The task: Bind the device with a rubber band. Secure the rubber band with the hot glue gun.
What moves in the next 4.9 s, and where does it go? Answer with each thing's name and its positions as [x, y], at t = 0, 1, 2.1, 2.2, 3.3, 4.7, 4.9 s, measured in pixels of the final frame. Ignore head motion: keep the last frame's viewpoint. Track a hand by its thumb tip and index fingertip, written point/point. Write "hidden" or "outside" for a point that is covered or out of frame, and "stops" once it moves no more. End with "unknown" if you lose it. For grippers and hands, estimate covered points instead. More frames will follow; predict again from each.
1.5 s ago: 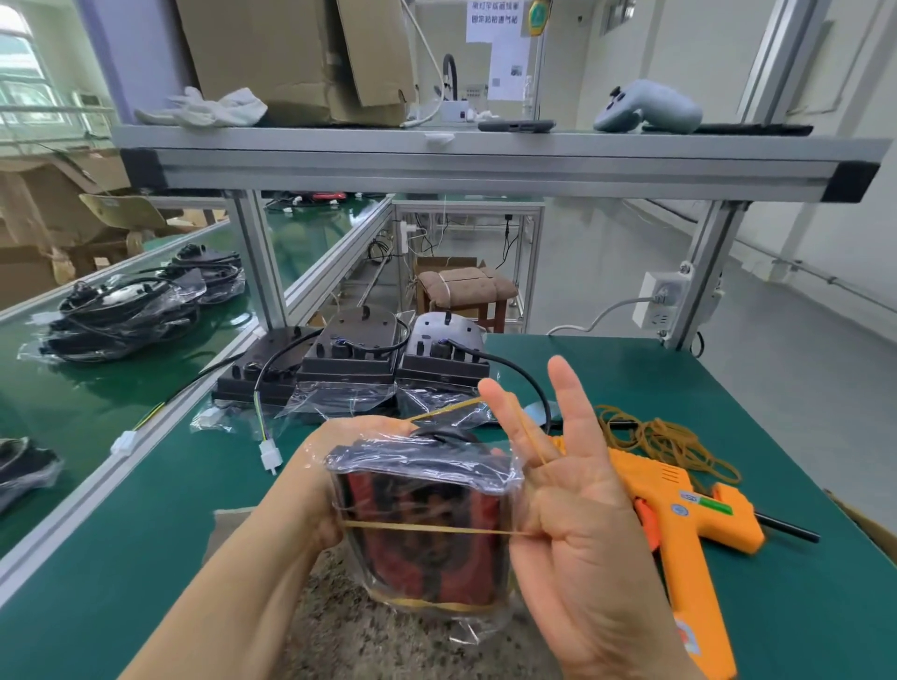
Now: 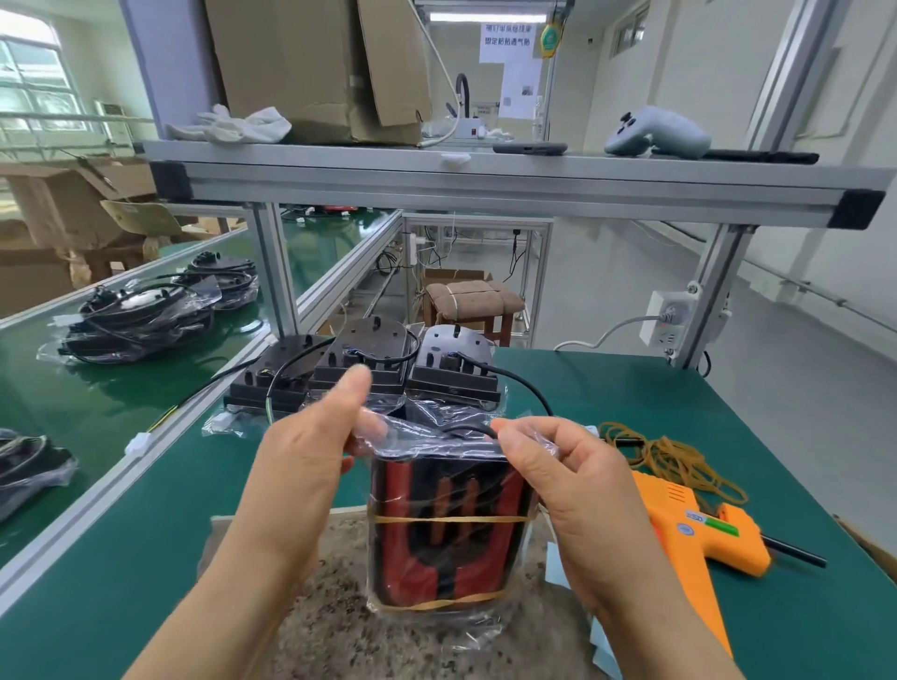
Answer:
black device in plastic bag with rubber bands: [446, 516] [431, 441] [421, 556] [421, 557] [424, 565] stops
yellow rubber band: [448, 519] [426, 448] [417, 624] [420, 636] [392, 638] stops
orange hot glue gun: [684, 536] [684, 536] [684, 536] [684, 536] [717, 444] [614, 509] [608, 505]
left hand: [369, 376]/[385, 449] [383, 380]/[389, 379] outside outside outside [384, 607]/[397, 582] [384, 606]/[397, 584]
right hand: [496, 431]/[486, 423] [481, 364]/[481, 376] outside [469, 665]/outside [679, 499]/[672, 476] [624, 615]/[579, 518] [620, 609]/[574, 511]

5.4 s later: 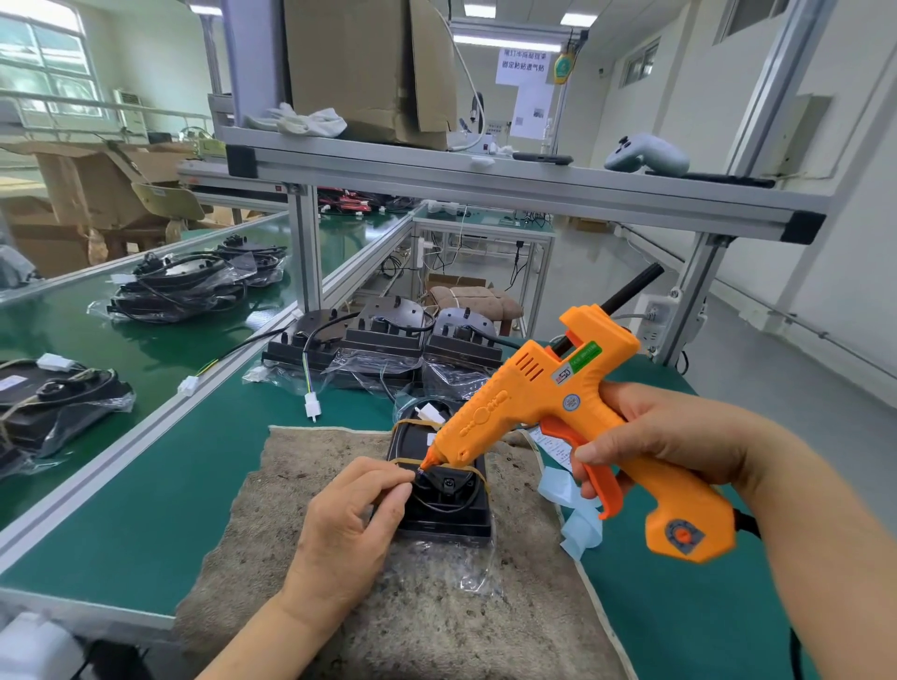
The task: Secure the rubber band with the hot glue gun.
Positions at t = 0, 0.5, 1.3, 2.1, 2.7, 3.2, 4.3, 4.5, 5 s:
orange hot glue gun: [570, 404] [542, 375] [486, 353] [460, 345] [470, 345] [486, 343] [509, 351] [507, 348] [504, 345]
right hand: [575, 458]/[550, 418] [556, 434]/[532, 393] [510, 395]/[490, 362] [484, 384]/[468, 350] [488, 381]/[468, 343] [506, 382]/[482, 341] [525, 394]/[506, 353] [521, 389]/[502, 345] [520, 388]/[502, 348]

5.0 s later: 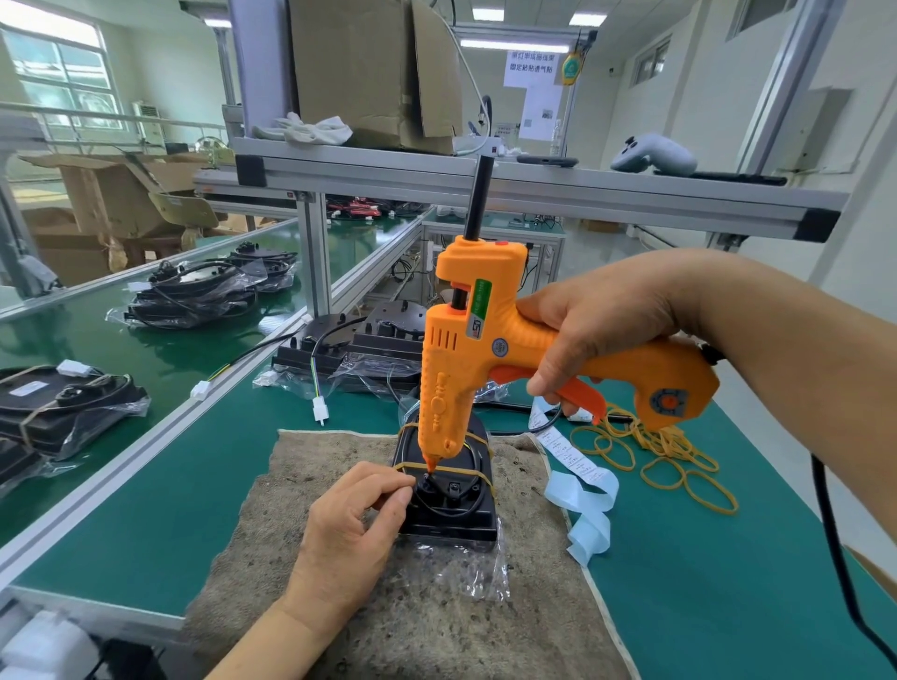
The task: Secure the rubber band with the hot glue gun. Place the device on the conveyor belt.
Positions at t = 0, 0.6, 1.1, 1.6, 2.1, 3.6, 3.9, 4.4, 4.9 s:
black device in plastic bag with rubber bands: [444, 480] [444, 480] [444, 480] [444, 480] [444, 480] [107, 330] outside outside outside
yellow rubber band: [446, 470] [446, 470] [446, 470] [446, 470] [446, 470] [109, 333] outside outside outside
orange hot glue gun: [505, 349] [515, 353] [618, 407] [633, 498] [628, 509] hidden hidden hidden hidden
left hand: [401, 494]/[415, 483] [401, 493]/[415, 482] [403, 491]/[417, 483] [404, 492]/[418, 485] [397, 486]/[415, 475] [36, 307]/[13, 295] outside outside outside
right hand: [520, 391]/[503, 352] [538, 397]/[511, 361] [611, 389]/[578, 429] [637, 482]/[605, 502] [632, 520]/[666, 558] [119, 252]/[111, 278] outside outside outside

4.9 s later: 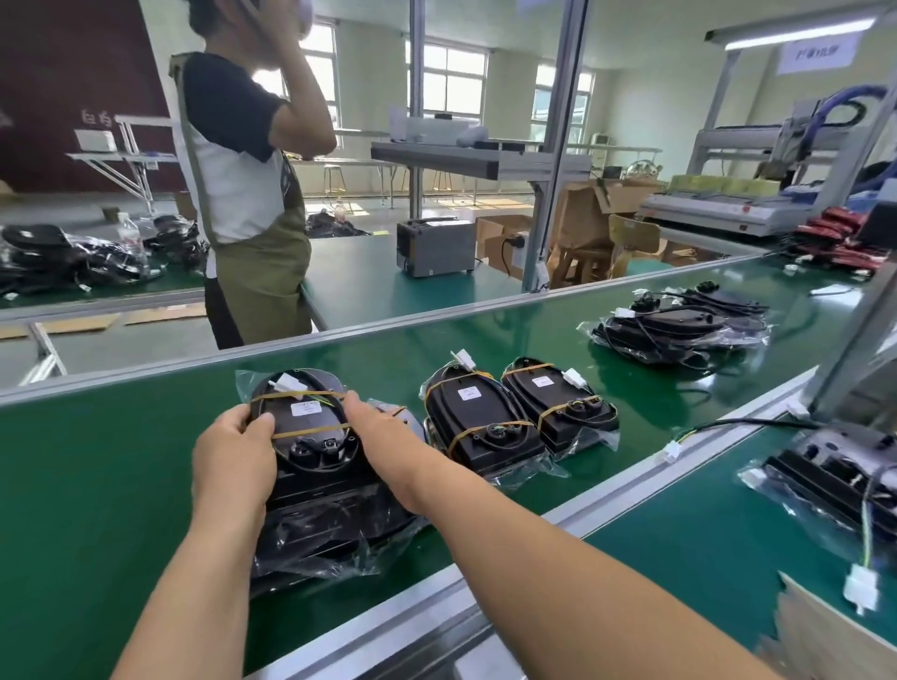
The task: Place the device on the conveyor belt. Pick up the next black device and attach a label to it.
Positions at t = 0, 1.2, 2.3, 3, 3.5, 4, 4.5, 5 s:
left hand: [261, 415]/[258, 400] outside/[884, 385] outside outside outside outside outside outside
right hand: [350, 412]/[336, 424] outside outside outside outside outside outside outside

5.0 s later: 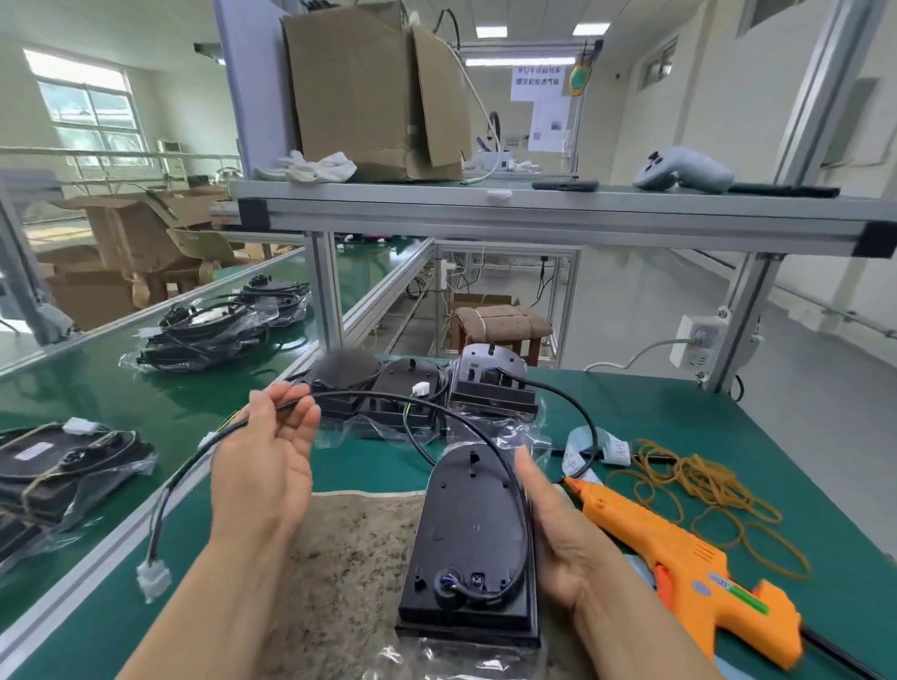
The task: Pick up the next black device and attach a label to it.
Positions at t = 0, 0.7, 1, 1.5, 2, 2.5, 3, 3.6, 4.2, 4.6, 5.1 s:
black device with cable and white connector: [471, 550] [467, 546] [466, 546] [454, 543] [446, 538] [455, 548] [453, 545] [450, 548] [449, 548] [449, 547] [452, 560]
left hand: [254, 392]/[287, 385] [306, 393]/[325, 393] [308, 341]/[328, 336] [308, 394]/[320, 393] [464, 517]/[435, 517] [489, 542]/[454, 539] [445, 440]/[416, 457] [377, 428]/[356, 480] [523, 631]/[495, 675] [536, 647]/outside [509, 547]/[493, 534]
right hand: [506, 450]/[466, 485] [479, 487]/[459, 491] [481, 472]/[454, 490] [474, 525]/[455, 474] [468, 542]/[459, 478] [483, 560]/[461, 480] [462, 538]/[468, 485] [466, 528]/[464, 496] [461, 525]/[461, 498] [458, 525]/[460, 499] [469, 531]/[455, 499]

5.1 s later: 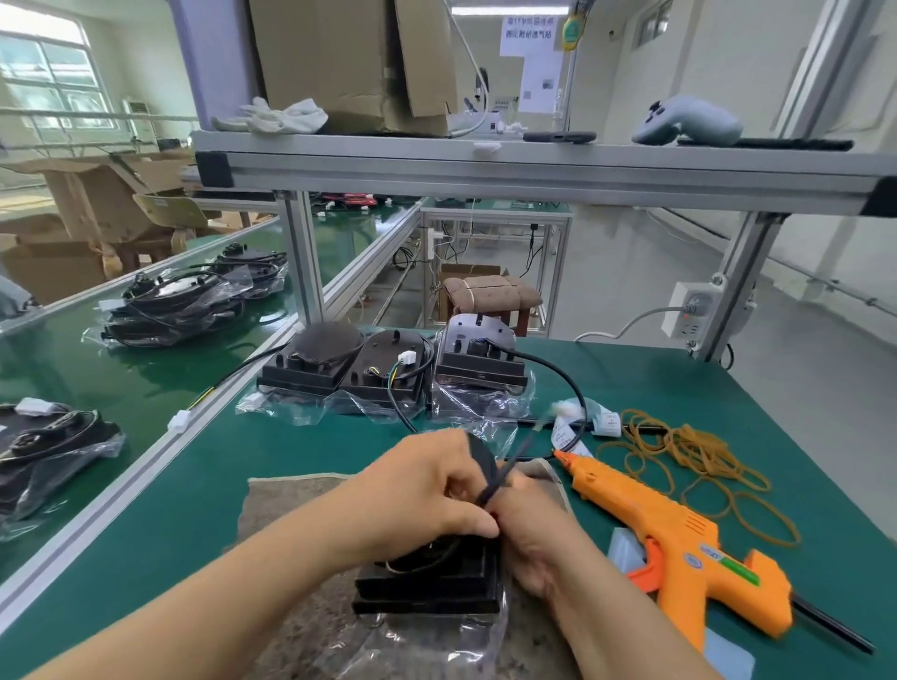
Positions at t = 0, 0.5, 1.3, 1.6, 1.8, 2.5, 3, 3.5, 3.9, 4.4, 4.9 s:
strip of white labels on blue backing: [580, 422] [580, 422] [580, 422] [580, 422] [580, 422] [580, 422] [580, 422] [580, 422] [582, 421] [612, 427] [604, 411]
left hand: [497, 526]/[480, 513] [499, 533]/[463, 499] [453, 441]/[490, 446] [451, 439]/[469, 443] [457, 440]/[466, 447] [432, 456]/[439, 420] [432, 471]/[442, 449] [410, 465]/[431, 476] [426, 425]/[453, 433] [540, 399]/[552, 392] [602, 410]/[597, 425]
right hand: [455, 509]/[441, 476] [470, 460]/[448, 477] [461, 490]/[459, 484] [458, 485]/[457, 484] [453, 477]/[460, 476] [460, 469]/[474, 479] [453, 465]/[465, 400] [467, 452]/[461, 460] [597, 423]/[603, 442] [610, 392]/[604, 408] [602, 375]/[592, 379]

